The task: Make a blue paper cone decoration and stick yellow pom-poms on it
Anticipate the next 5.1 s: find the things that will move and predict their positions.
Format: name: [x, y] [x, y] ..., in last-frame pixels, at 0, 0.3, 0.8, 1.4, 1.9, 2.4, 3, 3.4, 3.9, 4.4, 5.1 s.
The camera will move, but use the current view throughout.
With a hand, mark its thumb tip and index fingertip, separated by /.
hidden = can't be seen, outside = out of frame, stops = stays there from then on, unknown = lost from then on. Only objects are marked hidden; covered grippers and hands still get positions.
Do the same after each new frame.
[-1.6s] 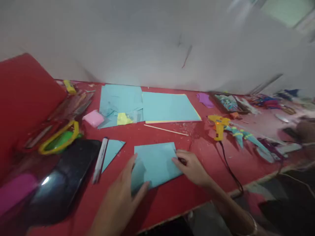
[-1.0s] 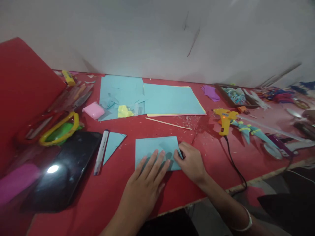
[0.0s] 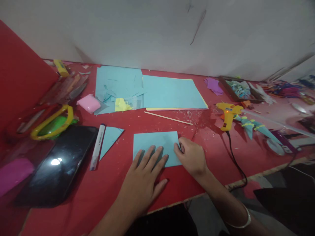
left hand: [165, 176]/[169, 156] [167, 176]/[168, 155] [167, 176]/[169, 156] [168, 177]/[169, 155] [173, 186]/[175, 162] [175, 198]/[176, 164] [174, 200]/[173, 162] [155, 201]/[159, 167] [130, 200]/[137, 173] [129, 191]/[139, 173] [123, 187]/[137, 174]
right hand: [177, 143]/[179, 150] [176, 142]/[179, 149] [176, 142]/[181, 150] [176, 140]/[180, 148] [177, 140]/[179, 147] [177, 139]/[178, 145] [178, 139]/[179, 145] [178, 140]/[179, 145] [178, 140]/[180, 146] [145, 190]/[137, 170] [184, 176]/[172, 167]

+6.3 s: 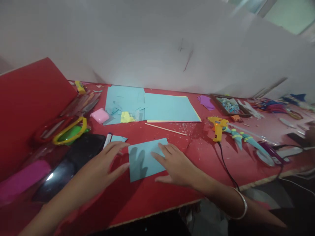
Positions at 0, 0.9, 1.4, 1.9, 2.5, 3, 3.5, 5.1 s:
light blue paper sheet: [149, 159] [147, 153] [143, 154] [152, 155] [156, 176] [149, 168] [141, 171] [145, 165]
left hand: [128, 162]/[129, 146] [133, 153]/[141, 141] [140, 146]/[143, 146] [145, 150]/[145, 164] [148, 156]/[140, 170] [139, 150]/[129, 162] [132, 155]/[126, 164] [136, 150]/[130, 160]
right hand: [155, 181]/[152, 153] [161, 151]/[156, 162] [153, 139]/[153, 149] [160, 133]/[158, 138] [151, 157]/[152, 161] [166, 143]/[164, 146] [153, 151]/[154, 157] [154, 143]/[155, 143]

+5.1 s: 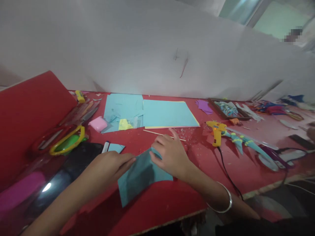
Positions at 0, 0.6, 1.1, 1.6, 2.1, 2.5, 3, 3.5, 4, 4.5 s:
light blue paper sheet: [143, 174] [141, 185] [142, 184] [143, 184] [151, 145] [139, 154] [136, 164] [138, 166] [140, 172] [139, 163]
left hand: [134, 159]/[128, 170] [134, 165]/[124, 181] unknown
right hand: [152, 151]/[153, 151] [154, 157]/[155, 163] [165, 143]/[163, 145] [143, 161]/[148, 165] [168, 135]/[170, 143] [147, 154]/[153, 142] [132, 190]/[142, 157] [132, 193]/[142, 159] [137, 181]/[143, 162] [156, 142]/[160, 154]

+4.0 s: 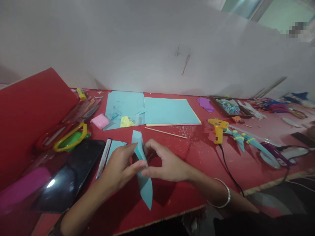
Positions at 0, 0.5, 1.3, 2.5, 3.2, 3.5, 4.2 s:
light blue paper sheet: [143, 168] [141, 159] [123, 173] [124, 164] [115, 159] [116, 158] [118, 148]
light blue paper sheet: hidden hidden [156, 163] [157, 158] [158, 152] [158, 153] [161, 147]
left hand: [147, 162]/[140, 165] [134, 154]/[126, 167] [130, 127]/[127, 142] [128, 132]/[125, 140] [108, 142]/[103, 154] [103, 143]/[93, 160] [113, 149]/[107, 162]
right hand: [139, 176]/[145, 158] [158, 138]/[162, 150] [162, 136]/[165, 148] [168, 138]/[173, 148] [167, 145]/[168, 155] [168, 144]/[171, 155] [168, 147]/[171, 154]

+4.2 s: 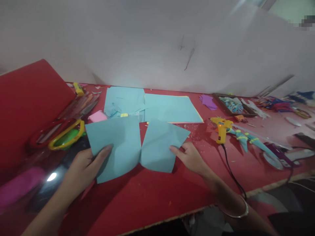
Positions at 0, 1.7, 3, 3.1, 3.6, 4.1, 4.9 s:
light blue paper sheet: [116, 147] [130, 150] [153, 161] stops
light blue paper sheet: [161, 146] [159, 112] stops
left hand: [111, 148]/[105, 162] [121, 142]/[120, 156] [151, 169]/[146, 143] [152, 170]/[147, 142] [151, 171]/[146, 142] [152, 176]/[144, 145] [152, 183]/[144, 147]
right hand: [170, 147]/[172, 154] [155, 148]/[144, 144] [150, 159]/[154, 159] [149, 156]/[152, 156] [147, 152]/[152, 153] stops

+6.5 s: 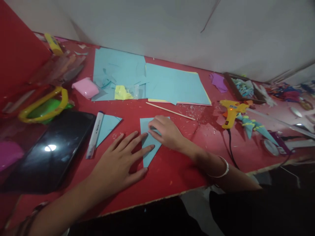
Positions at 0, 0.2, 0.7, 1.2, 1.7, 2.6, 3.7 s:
light blue paper sheet: [152, 138] [152, 138] [153, 137] [153, 137] [154, 139] [151, 136] [150, 150]
left hand: [145, 167]/[154, 148] [145, 169]/[153, 148] [144, 169]/[154, 147] [144, 169]/[155, 147] [147, 170]/[153, 142] [136, 144]/[145, 139] [121, 154]/[145, 147]
right hand: [148, 131]/[148, 129] [152, 146]/[147, 142] [162, 170]/[151, 163] [179, 134]/[172, 128] [166, 135]/[160, 119] [164, 139]/[155, 128] [165, 148]/[153, 144]

